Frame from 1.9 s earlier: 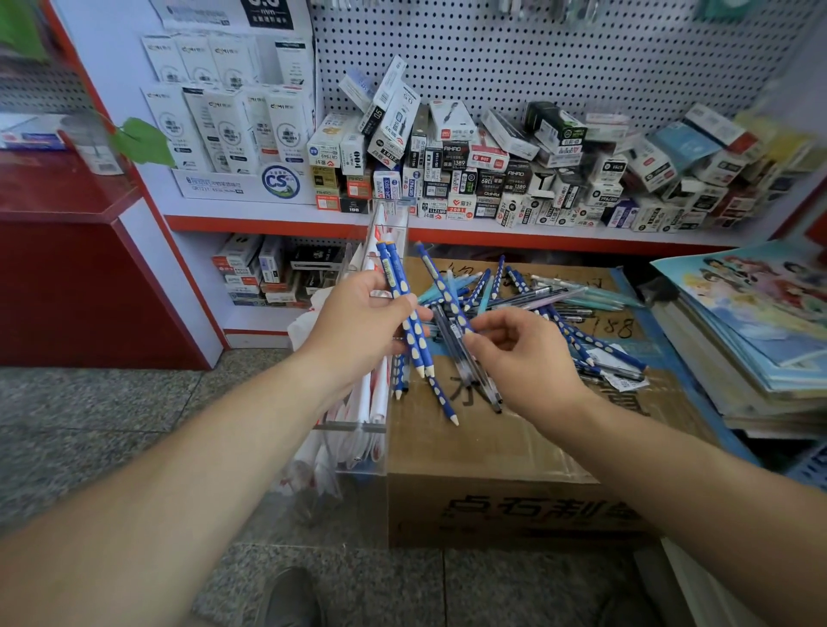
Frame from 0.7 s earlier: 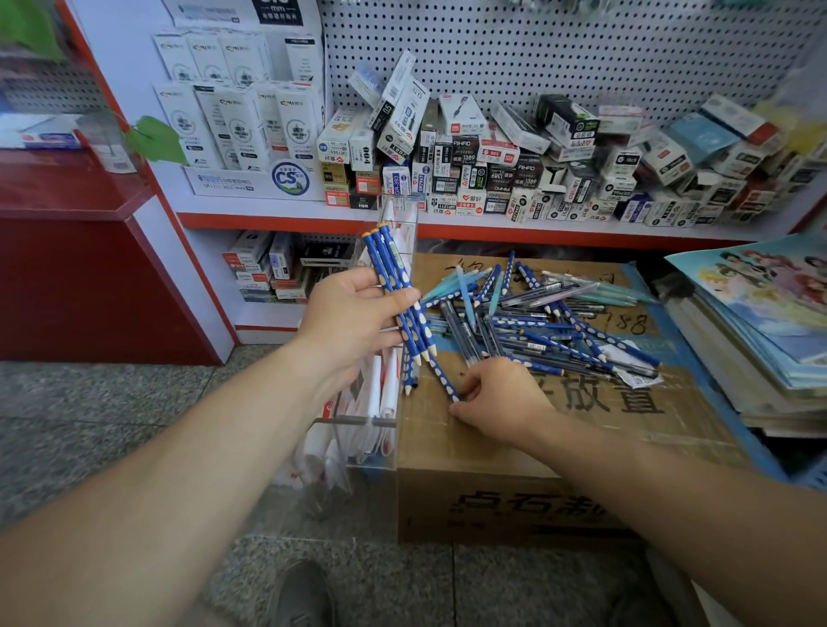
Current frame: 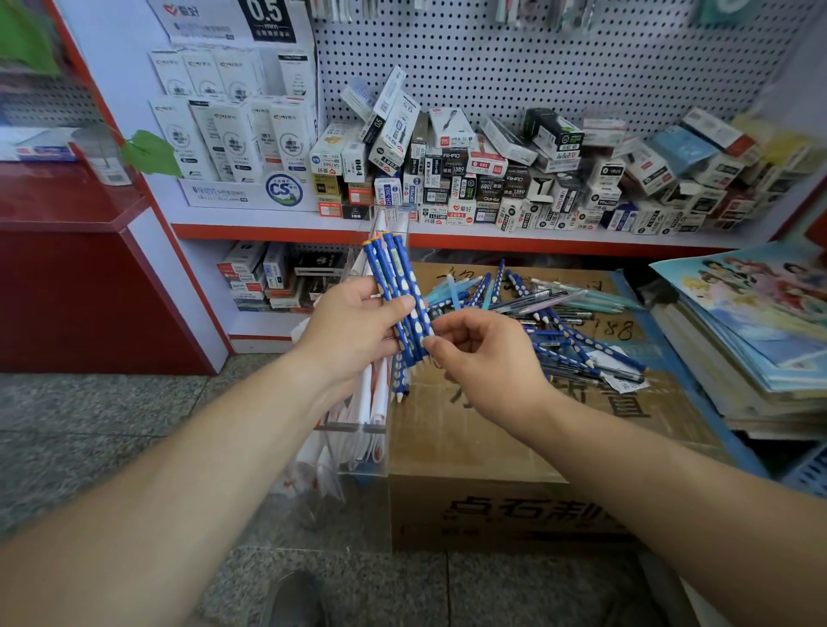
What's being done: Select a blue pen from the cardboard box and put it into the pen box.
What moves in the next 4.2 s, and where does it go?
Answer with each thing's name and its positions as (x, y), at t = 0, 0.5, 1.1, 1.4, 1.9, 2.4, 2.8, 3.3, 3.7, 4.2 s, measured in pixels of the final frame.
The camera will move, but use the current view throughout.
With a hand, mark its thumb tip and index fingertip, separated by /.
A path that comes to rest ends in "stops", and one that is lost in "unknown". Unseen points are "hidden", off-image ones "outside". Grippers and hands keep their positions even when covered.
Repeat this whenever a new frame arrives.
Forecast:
bunch of blue spotted pencils: (397, 297) (380, 299) (408, 302) (429, 307) (458, 318) (548, 341) (690, 418) (757, 463) (780, 472) (781, 473)
blue spotted pencil: (413, 295) (397, 296) hidden hidden hidden hidden hidden hidden hidden hidden
blue spotted pencil: hidden hidden hidden (517, 369) (524, 384) (634, 373) outside outside outside outside
left hand: (408, 304)/(416, 292) (397, 302)/(401, 287) (424, 305)/(424, 288) (444, 310)/(442, 292) (472, 321)/(473, 299) (563, 352)/(559, 326) (708, 434)/(711, 407) (773, 481)/(777, 453) (797, 491)/(805, 464) (797, 491)/(798, 461)
right hand: (426, 337)/(426, 335) (400, 335)/(406, 328) (513, 343)/(506, 345) (529, 383)/(530, 368) (539, 394)/(549, 394) (663, 340)/(666, 348) outside outside outside outside

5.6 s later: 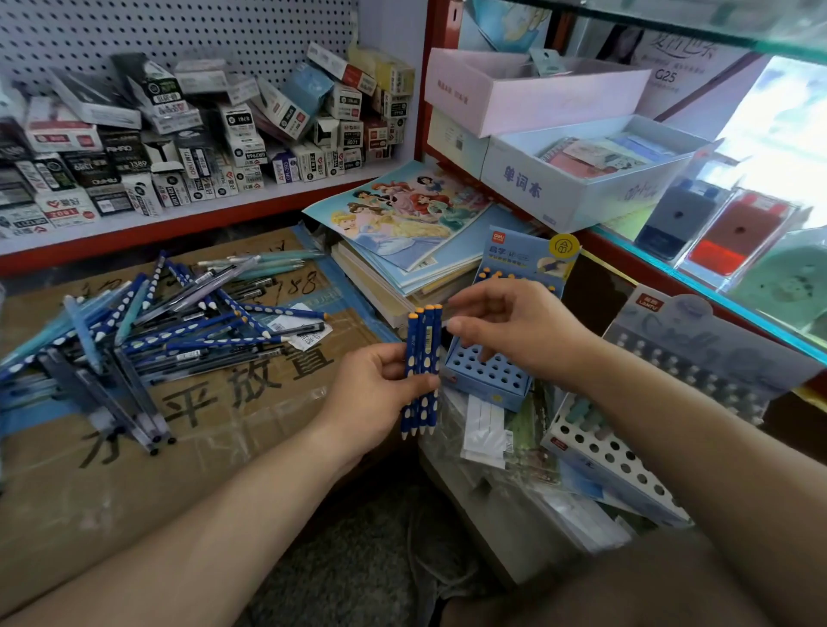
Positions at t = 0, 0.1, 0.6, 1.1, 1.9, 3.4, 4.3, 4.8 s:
bunch of blue spotted pencils: (421, 370) (423, 372) (402, 366) (406, 368) (409, 372) (417, 372) (405, 375) (404, 374)
blue spotted pencil: hidden (438, 367) (535, 303) (543, 312) (539, 318) hidden hidden hidden
blue spotted pencil: hidden hidden hidden hidden hidden (441, 355) (476, 307) (476, 307)
right hand: (449, 322)/(447, 307) (440, 329)/(438, 320) (536, 276)/(545, 277) (547, 289)/(551, 282) (544, 290)/(556, 299) (439, 317)/(450, 319) (479, 284)/(484, 282) (474, 289)/(489, 283)

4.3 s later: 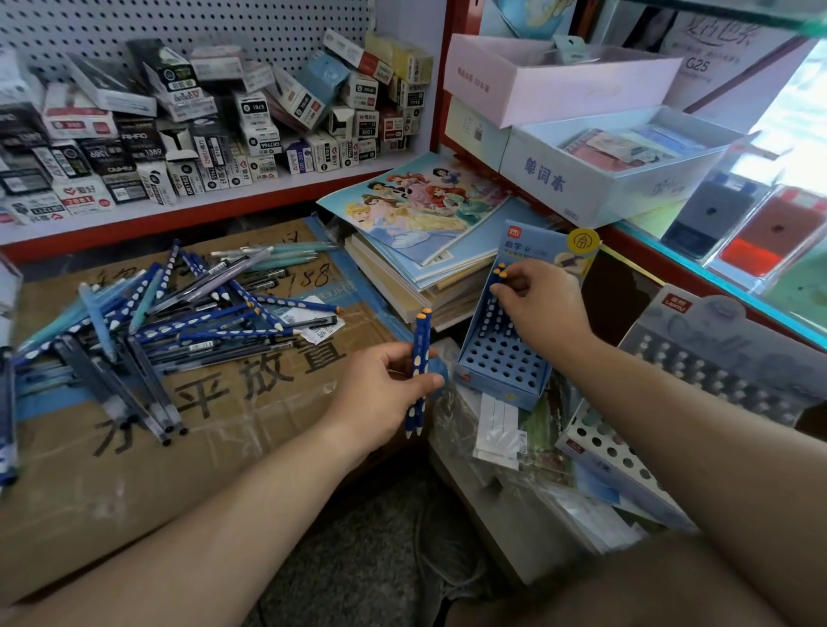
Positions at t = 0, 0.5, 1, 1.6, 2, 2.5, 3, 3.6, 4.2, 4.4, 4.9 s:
blue spotted pencil: hidden hidden (444, 341) (509, 306) (500, 315) hidden hidden hidden hidden hidden hidden
blue spotted pencil: hidden hidden hidden (420, 366) (423, 368) (434, 366) (516, 298) (523, 311) (511, 316) (511, 316) hidden
left hand: (441, 375)/(440, 351) (438, 374)/(439, 349) (438, 366)/(442, 339) (434, 371)/(431, 354) (436, 368)/(429, 345) (447, 368)/(443, 348) (486, 352)/(468, 311) (493, 360)/(474, 328) (489, 364)/(473, 324) (488, 364)/(475, 321) (301, 354)/(257, 278)
right hand: (496, 280)/(501, 278) (490, 285)/(506, 280) (446, 308)/(449, 315) (513, 273)/(518, 276) (496, 291)/(508, 292) (491, 286)/(501, 303) (529, 265)/(532, 271) (528, 286)/(532, 276) (510, 295)/(525, 291) (507, 305)/(533, 298) (360, 354)/(364, 270)

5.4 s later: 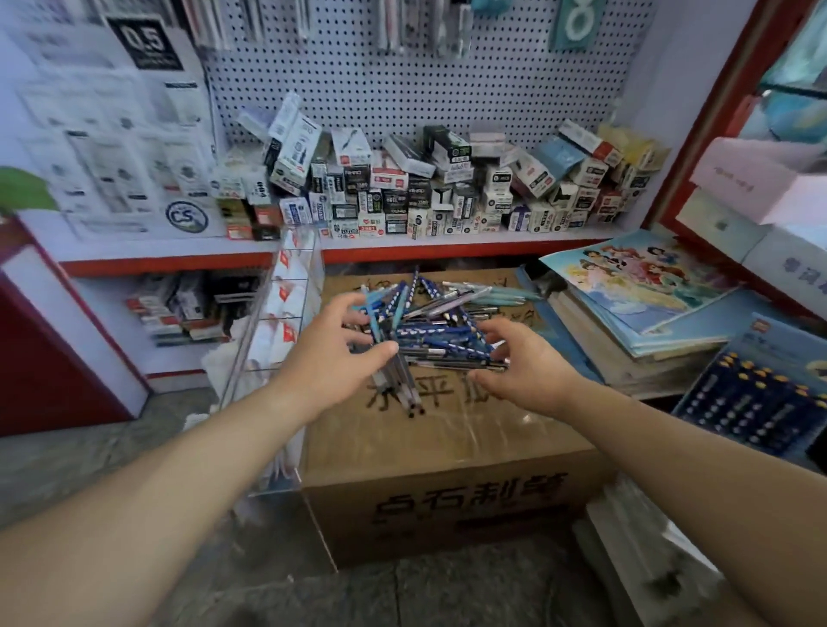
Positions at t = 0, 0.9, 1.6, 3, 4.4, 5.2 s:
blue spotted pencil: hidden (436, 318) (403, 326) hidden hidden hidden
left hand: (395, 339)/(367, 291) (394, 346)/(397, 338) (407, 355)/(407, 351) (421, 359)/(422, 349) (427, 368)/(427, 356) (411, 361)/(414, 346)
right hand: (465, 368)/(474, 319) (455, 325)/(457, 334) (475, 342)/(488, 337) (476, 341)/(470, 341) (431, 306)/(435, 311) (464, 349)/(461, 339)

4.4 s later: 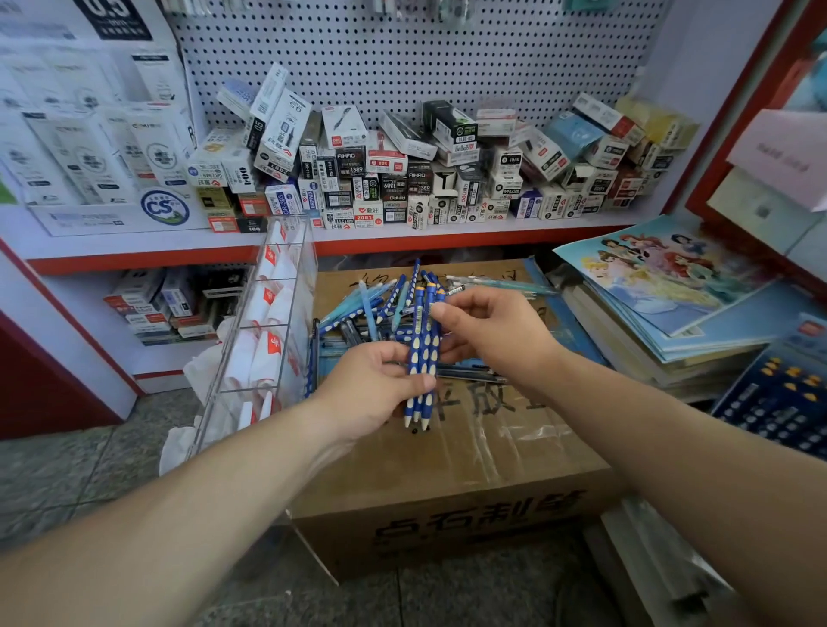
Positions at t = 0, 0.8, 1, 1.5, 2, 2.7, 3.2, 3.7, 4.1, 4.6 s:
bunch of blue spotted pencils: (420, 358) (401, 350) (398, 345) (407, 347) (404, 345) (402, 344) (490, 349) (716, 383) (743, 407) (721, 410)
blue spotted pencil: hidden hidden hidden hidden hidden (450, 330) (578, 318) outside outside outside
left hand: (432, 383)/(432, 369) (414, 374)/(417, 356) (412, 367)/(414, 353) (416, 370)/(424, 357) (416, 374)/(409, 350) (428, 363)/(400, 334) (502, 382)/(503, 357) (723, 420)/(728, 393) (730, 441)/(749, 424) (712, 442)/(732, 428)
right hand: (436, 311)/(441, 317) (472, 354)/(469, 343) (476, 315)/(474, 316) (429, 290)/(434, 305) (452, 307)/(459, 315) (465, 329)/(467, 333) (616, 285)/(621, 289) outside outside outside

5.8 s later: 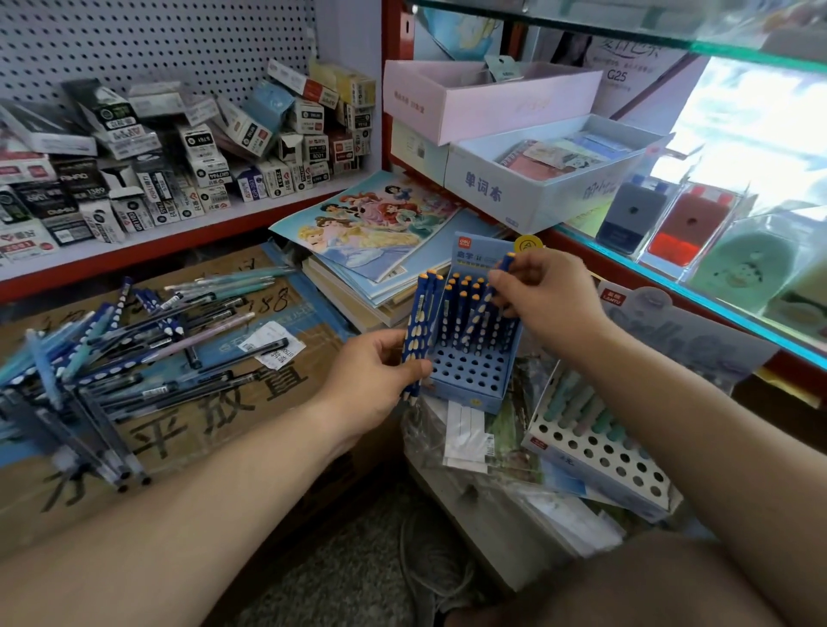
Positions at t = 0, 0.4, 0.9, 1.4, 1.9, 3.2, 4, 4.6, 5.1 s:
bunch of blue spotted pencils: (420, 336) (419, 339) (418, 341) (428, 351) (414, 338) (424, 345) hidden hidden hidden
blue spotted pencil: (486, 299) (502, 319) (495, 328) hidden hidden hidden hidden hidden hidden
blue spotted pencil: hidden hidden hidden (442, 341) (510, 311) hidden hidden hidden hidden
left hand: (428, 363)/(434, 345) (427, 371)/(432, 351) (429, 372)/(432, 351) (441, 381)/(446, 359) (428, 366)/(430, 346) (433, 377)/(437, 355) (412, 367)/(405, 345) (408, 371)/(394, 356) (415, 373)/(402, 359)
right hand: (492, 273)/(493, 278) (503, 297)/(509, 297) (490, 315)/(506, 316) (454, 311)/(454, 298) (515, 275)/(521, 270) (473, 296)/(484, 291) (459, 285)/(466, 283) (433, 292)/(449, 286) (431, 302)/(455, 291)

